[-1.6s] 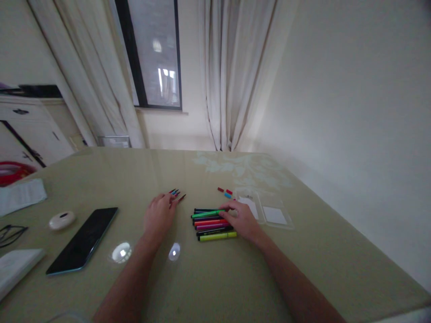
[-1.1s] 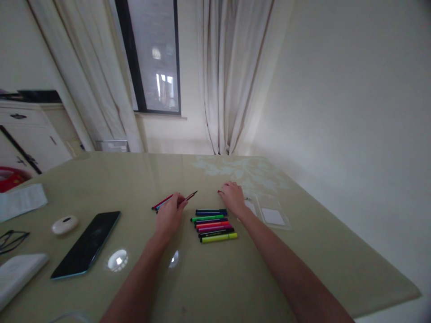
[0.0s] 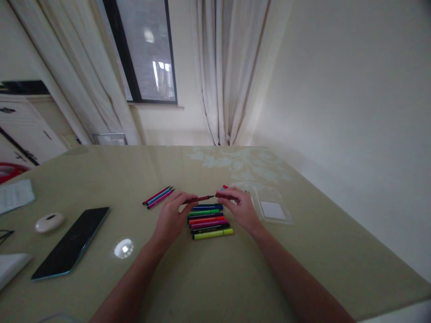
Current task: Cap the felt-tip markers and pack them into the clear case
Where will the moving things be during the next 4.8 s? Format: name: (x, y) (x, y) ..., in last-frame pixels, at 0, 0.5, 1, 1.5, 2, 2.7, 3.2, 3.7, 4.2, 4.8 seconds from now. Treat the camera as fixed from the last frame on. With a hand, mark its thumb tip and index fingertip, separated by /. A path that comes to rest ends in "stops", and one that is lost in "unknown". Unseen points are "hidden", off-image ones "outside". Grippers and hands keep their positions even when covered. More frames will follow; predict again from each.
brown marker: (199, 199) (206, 203) (206, 205) (200, 218) stops
magenta marker: (160, 199) (160, 199) (160, 199) (165, 197) (178, 193) (198, 201) (205, 205) (203, 213) stops
magenta marker cap: hidden hidden hidden hidden (228, 197) (221, 196) (218, 204) hidden hidden hidden
light blue marker: (160, 196) (160, 196) (160, 196) (160, 196) (160, 196) (160, 196) (160, 196) (164, 197) (168, 199) (198, 201)
left hand: (196, 200)/(197, 199) (200, 204)/(203, 203) (202, 205)/(204, 205) (161, 200)/(160, 199) (175, 195)/(175, 196) (197, 202)/(198, 200) (200, 205)/(203, 205) (175, 193)/(177, 191) (164, 199)/(164, 199) (196, 202)/(198, 199)
right hand: (218, 198)/(216, 193) (216, 202)/(215, 200) (216, 203)/(215, 202) (221, 199)/(218, 202) (229, 199)/(226, 199) (218, 199)/(216, 196) (214, 205)/(211, 203) (210, 212)/(209, 212) (226, 197)/(224, 195) (220, 197)/(219, 194)

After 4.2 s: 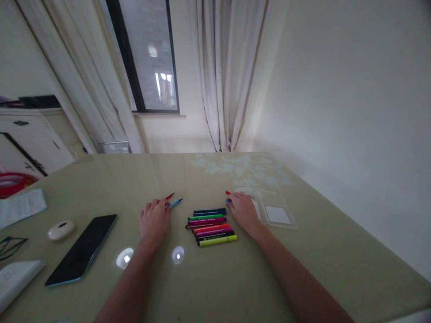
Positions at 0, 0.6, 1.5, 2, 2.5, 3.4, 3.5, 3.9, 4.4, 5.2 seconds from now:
light blue marker: (172, 205) (203, 207) (207, 211) (209, 215) (209, 215) (209, 215) (209, 215) (209, 215) (209, 215) hidden
light blue marker cap: (228, 200) (223, 201) (218, 208) hidden hidden hidden hidden hidden hidden hidden
red marker: (168, 196) (168, 196) (168, 196) (163, 201) (194, 198) (222, 206) (221, 206) (219, 207) (218, 208) (219, 215)
red marker cap: (228, 193) (228, 193) (228, 193) (228, 193) (226, 193) (230, 203) (230, 204) hidden hidden hidden
left hand: (169, 205)/(169, 206) (201, 208)/(202, 206) (205, 211)/(209, 209) (162, 204)/(159, 201) (193, 200)/(194, 198) (206, 210)/(208, 207) (207, 211)/(209, 208) (205, 210)/(207, 206) (202, 210)/(205, 208) (212, 221)/(213, 215)
right hand: (229, 203)/(227, 201) (223, 203)/(222, 200) (221, 206)/(219, 205) (224, 203)/(223, 206) (224, 195)/(223, 195) (226, 205)/(224, 203) (225, 206)/(224, 204) (224, 207)/(222, 205) (224, 205)/(221, 203) (215, 217)/(215, 217)

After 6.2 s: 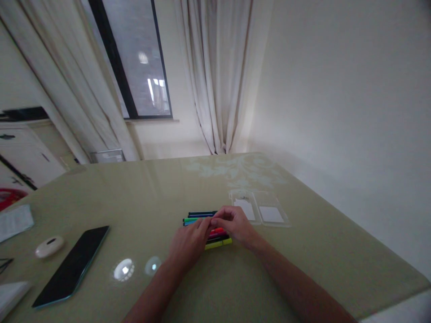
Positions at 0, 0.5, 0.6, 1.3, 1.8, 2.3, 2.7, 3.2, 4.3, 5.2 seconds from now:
red marker: (211, 222) (206, 228) (206, 229) hidden hidden hidden hidden hidden hidden hidden
bunch of colored markers: (210, 230) (210, 230) (210, 230) (209, 231) (205, 227) (201, 225) (188, 206) (201, 218) (166, 219) (159, 224)
clear plastic case: (259, 208) (259, 208) (259, 208) (259, 208) (259, 208) (259, 208) (259, 208) (259, 208) (256, 209) (231, 217)
yellow marker: (215, 244) (215, 244) (215, 244) (215, 244) hidden hidden hidden hidden (177, 217) (191, 212)
left hand: (209, 227)/(210, 226) (210, 231)/(205, 220) (209, 230)/(205, 220) (210, 221)/(209, 212) (211, 231)/(207, 222) (196, 238)/(201, 229) (196, 214)/(193, 205) (212, 221)/(207, 216) (181, 216)/(162, 207) (193, 215)/(190, 219)
right hand: (211, 222)/(212, 222) (208, 228)/(212, 229) (208, 230)/(213, 231) (223, 203)/(221, 206) (223, 202)/(221, 205) (217, 205)/(213, 205) (225, 200)/(220, 197) (213, 219)/(215, 192) (225, 209)/(230, 211) (211, 215)/(210, 210)

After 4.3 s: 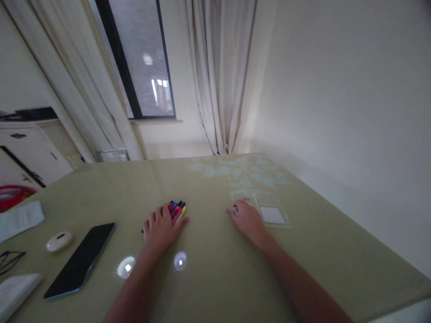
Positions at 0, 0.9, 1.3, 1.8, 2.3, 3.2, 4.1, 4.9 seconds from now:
clear plastic case: (259, 209) (234, 216) (235, 215) (236, 215) (245, 223) stops
yellow marker: (181, 215) (195, 211) (220, 212) (230, 209) (224, 220) (220, 224) stops
pink marker: hidden hidden (176, 228) (176, 228) (176, 228) (176, 228) (191, 219) (222, 216)
left hand: (184, 215)/(166, 205) (196, 213)/(194, 218) (213, 219)/(214, 222) (214, 233)/(214, 219) (222, 244)/(222, 220) (223, 245)/(226, 233) (193, 216)/(191, 222) (217, 224)/(220, 217)
right hand: (228, 209)/(233, 211) (215, 214)/(213, 210) (226, 202)/(228, 192) (233, 195)/(235, 190) (223, 203)/(223, 200) (220, 217)/(218, 220) (222, 205)/(219, 207) (229, 196)/(228, 195)

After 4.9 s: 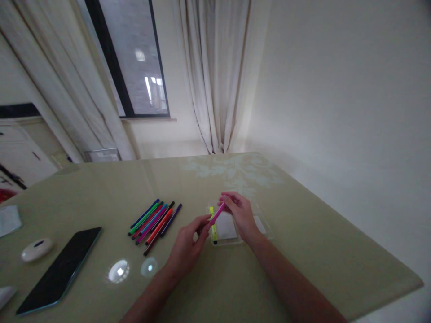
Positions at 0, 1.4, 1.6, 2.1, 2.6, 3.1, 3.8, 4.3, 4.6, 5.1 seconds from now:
pink marker: (215, 217) (218, 225) (218, 226) (216, 223) stops
dark purple marker: (171, 220) (171, 220) (171, 220) (171, 220) (171, 220) (200, 216) (213, 220) (221, 221) stops
left hand: (210, 226)/(214, 218) (215, 246)/(221, 228) (217, 245)/(223, 229) (217, 246)/(223, 231) (196, 220)/(199, 218) (197, 219)/(197, 221) (215, 234)/(216, 219) (214, 245)/(226, 231) stops
right hand: (223, 196)/(222, 194) (216, 212)/(214, 208) (216, 215)/(213, 212) (216, 216)/(212, 215) (217, 211)/(213, 210) (211, 208)/(210, 206) (219, 201)/(219, 198) (219, 206)/(217, 203) (219, 210)/(215, 207) (219, 212)/(216, 212)

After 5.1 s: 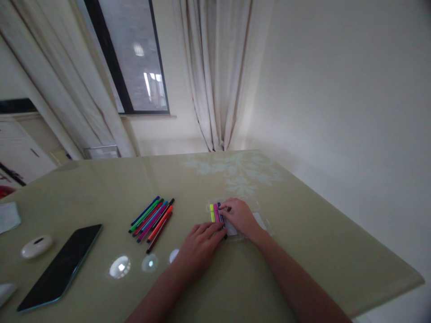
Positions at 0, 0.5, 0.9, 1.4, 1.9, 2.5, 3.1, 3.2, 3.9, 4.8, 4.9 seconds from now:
brown marker: (160, 232) (160, 232) (178, 227) (203, 220) (219, 213) (226, 222) stops
orange marker: (160, 223) (160, 223) (160, 223) (160, 223) (160, 223) (160, 223) (160, 223) (160, 223) (206, 218) (235, 215) (231, 217)
left hand: (217, 241)/(227, 231) (217, 239)/(225, 227) (171, 216)/(166, 219) (208, 221)/(204, 217) (215, 230)/(215, 219) (217, 241)/(230, 231) (215, 235)/(224, 226) (207, 224)/(211, 217) (207, 220)/(205, 218) (222, 247)/(229, 229) (220, 243)/(227, 230)
right hand: (220, 210)/(217, 210) (220, 212)/(217, 212) (223, 204)/(221, 207) (211, 209)/(208, 208) (227, 194)/(226, 190) (221, 206)/(219, 205) (224, 211)/(221, 210) (225, 208)/(222, 208) (211, 211)/(211, 212) (232, 197)/(228, 195) (229, 201)/(224, 198)

